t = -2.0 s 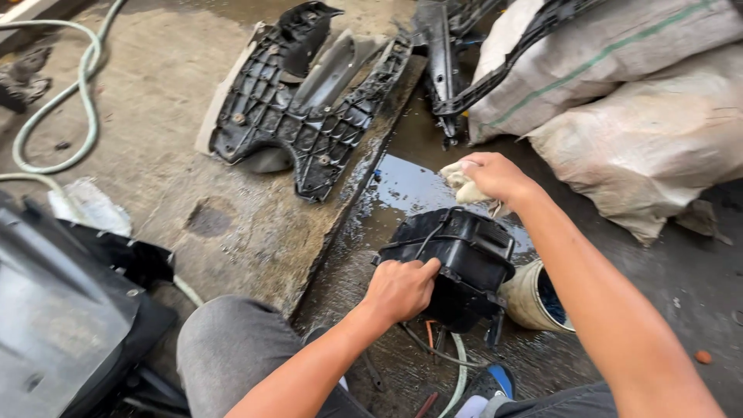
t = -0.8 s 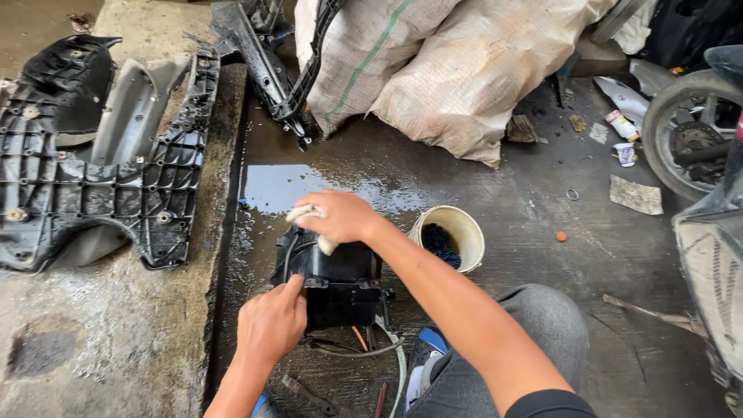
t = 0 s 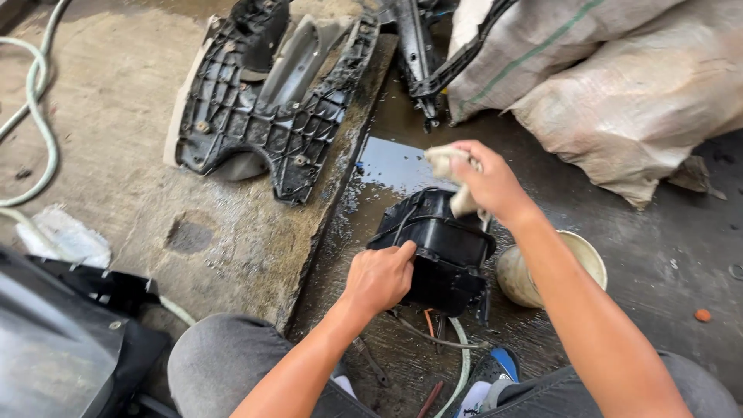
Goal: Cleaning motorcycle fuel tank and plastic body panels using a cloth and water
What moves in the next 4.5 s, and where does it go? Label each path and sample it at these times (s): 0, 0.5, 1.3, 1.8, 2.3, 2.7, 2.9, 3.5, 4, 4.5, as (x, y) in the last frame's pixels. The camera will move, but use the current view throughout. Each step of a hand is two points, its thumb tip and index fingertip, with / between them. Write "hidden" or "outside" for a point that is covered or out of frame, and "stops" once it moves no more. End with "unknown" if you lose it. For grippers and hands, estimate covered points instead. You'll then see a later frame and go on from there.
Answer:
black motorcycle fuel tank: (439, 253) (434, 258) (397, 240) (427, 237) (439, 247) (429, 249) (433, 253) (458, 282) (442, 279) (444, 271)
cream cloth: (453, 172) (436, 200) (310, 123) (319, 131) stops
left hand: (405, 262)/(406, 259) (406, 261)/(406, 256) (399, 259)/(399, 260) (407, 247)/(404, 248) (399, 222)/(398, 230) (414, 246)/(387, 227) (417, 255)/(390, 237) (393, 245)/(386, 268) (390, 269)/(396, 274) (393, 252)/(389, 260)
right hand: (446, 165)/(445, 150) (440, 208)/(435, 175) (313, 119)/(306, 95) (495, 170)/(489, 162) (483, 259)/(491, 224) (498, 253)/(486, 262) (495, 245)/(472, 272) (480, 259)/(476, 272) (485, 277)/(477, 281) (494, 270)/(484, 281)

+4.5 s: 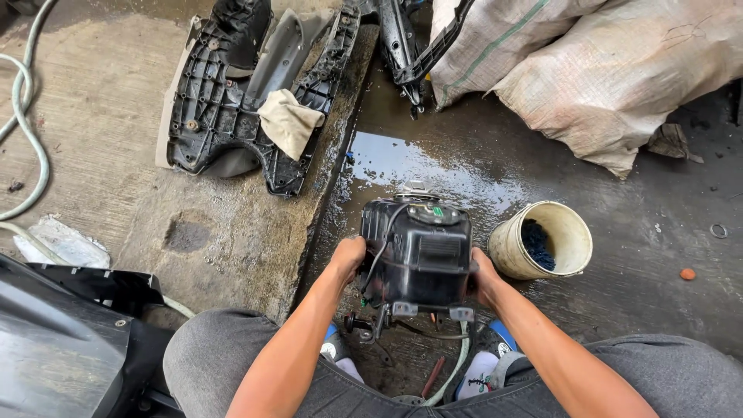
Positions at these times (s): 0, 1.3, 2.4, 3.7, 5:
black motorcycle fuel tank: (418, 253) (439, 236) outside (702, 276) (684, 279)
left hand: (367, 238)/(365, 247) (380, 208)/(381, 223) outside (687, 249)/(685, 256) (704, 230)/(689, 235)
right hand: (466, 247)/(458, 259) (514, 223)/(500, 210) outside outside outside

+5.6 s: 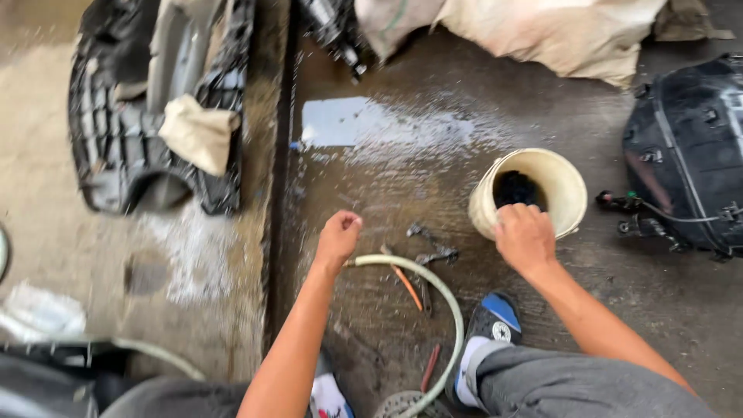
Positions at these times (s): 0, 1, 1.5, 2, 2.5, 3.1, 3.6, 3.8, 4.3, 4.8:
cream cloth: (197, 134) (197, 134) (197, 134) (197, 134) (197, 134) (197, 134) (197, 134) (177, 159) (184, 123) (323, 120)
cream plastic bucket: (529, 195) (482, 176) stops
pale green hose with brass nozzle: (441, 288) (421, 289) (433, 285) (437, 288) (439, 285) (425, 304) stops
small dark metal bracket: (434, 246) (434, 246) (459, 250) (529, 237) stops
left hand: (359, 224)/(361, 224) (356, 269)/(361, 271) (376, 262)/(375, 257) (373, 277)/(370, 270) (384, 303)/(385, 309) (467, 188)/(467, 172) (364, 169)/(360, 167) (226, 155)/(209, 156) (191, 125)/(195, 127) (296, 134)/(285, 115)
right hand: (497, 225)/(505, 218) (440, 171)/(455, 161) (466, 251)/(468, 247) (538, 274)/(535, 239) (494, 191)/(475, 156) (553, 162)/(559, 167) (575, 117)/(587, 128) (482, 117)/(492, 118) (324, 182)/(321, 154) (332, 101)/(333, 85)

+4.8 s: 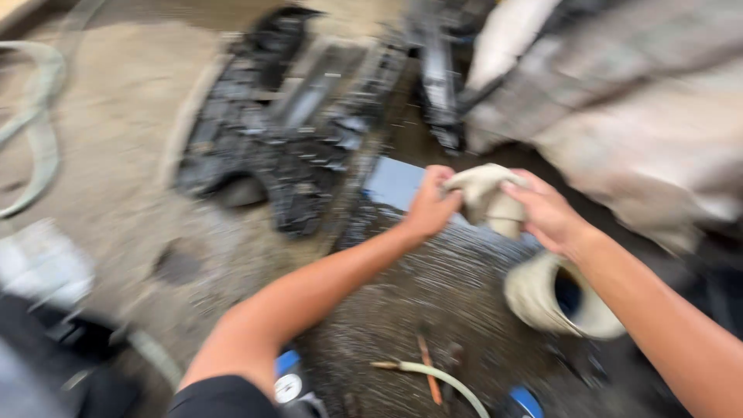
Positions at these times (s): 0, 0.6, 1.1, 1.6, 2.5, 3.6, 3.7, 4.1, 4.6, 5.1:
cream cloth: (488, 195) outside outside outside hidden hidden hidden hidden hidden hidden
cream plastic bucket: (563, 297) (563, 297) (563, 297) (606, 292) (642, 304) stops
dark U-shaped scooter floorboard panel: (267, 145) (267, 145) (267, 145) (267, 145) (299, 145) (264, 117) (281, 126) (418, 191) (450, 238) (430, 249)
left hand: (458, 196)/(456, 178) (707, 328)/(697, 306) (692, 305)/(694, 297) (583, 290)/(569, 264) (297, 180)/(294, 174) (230, 161)/(211, 150) (264, 179)/(248, 167) (396, 274)/(398, 258) (358, 260)/(348, 248) (363, 294)/(354, 277)
right hand: (505, 185)/(503, 171) outside outside (621, 332)/(620, 324) (616, 283)/(612, 288) (332, 103)/(338, 103) (335, 83)/(356, 90) (472, 197)/(475, 185) (530, 252)/(532, 232) (520, 274)/(519, 250)

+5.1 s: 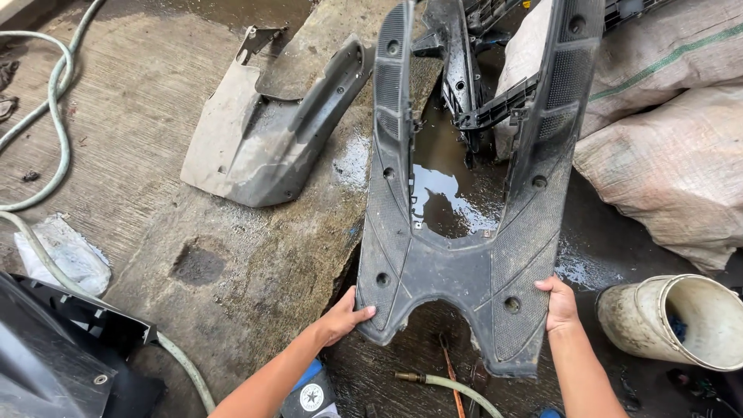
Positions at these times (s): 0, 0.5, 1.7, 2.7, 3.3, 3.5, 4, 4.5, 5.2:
dark U-shaped scooter floorboard panel: (450, 261) (441, 265) (453, 266) (470, 280) (465, 289) (464, 288) (451, 300) stops
pale green hose with brass nozzle: (467, 391) (467, 391) (467, 391) (467, 391) (467, 391) (467, 391) (481, 379) outside (525, 401)
left hand: (381, 306)/(369, 288) (387, 232)/(387, 217) (396, 310)/(378, 300) (397, 238)/(388, 212) (399, 251)/(389, 234) (402, 252)/(391, 232) (382, 249)/(381, 250) (420, 333)/(414, 327) (427, 308)/(433, 307)
right hand: (540, 287)/(538, 262) (530, 283)/(526, 261) (503, 212)/(492, 193) (551, 276)/(545, 286) (530, 288)/(540, 294) (524, 292)/(542, 297) (435, 360)/(433, 343) (450, 377)/(440, 358) (462, 344)/(456, 333)

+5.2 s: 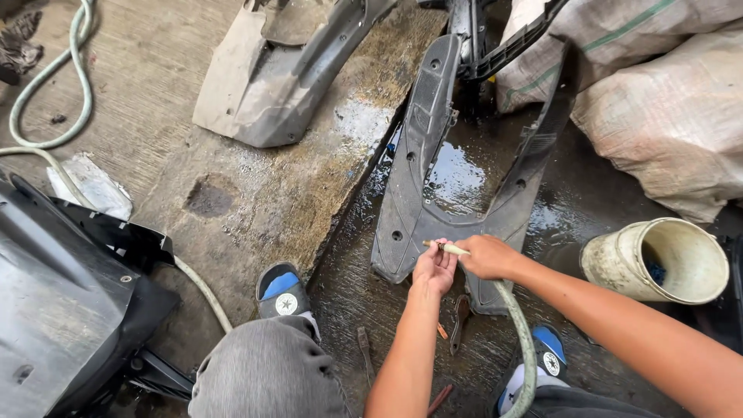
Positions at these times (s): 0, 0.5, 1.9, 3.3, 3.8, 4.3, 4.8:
pale green hose with brass nozzle: (517, 319) (521, 311) (500, 259) (532, 311) (574, 363) (581, 378) (563, 353)
left hand: (432, 240)/(437, 240) (429, 237)/(434, 232) (388, 236)/(385, 234) (437, 254)/(439, 247) (471, 263)/(452, 240) (479, 276)/(454, 238) (480, 276)/(456, 239)
right hand: (462, 258)/(457, 253) (457, 247)/(449, 242) (453, 183)/(451, 173) (480, 243)/(476, 240) (530, 284)/(534, 292) (557, 296)/(560, 302) (533, 275)/(534, 279)

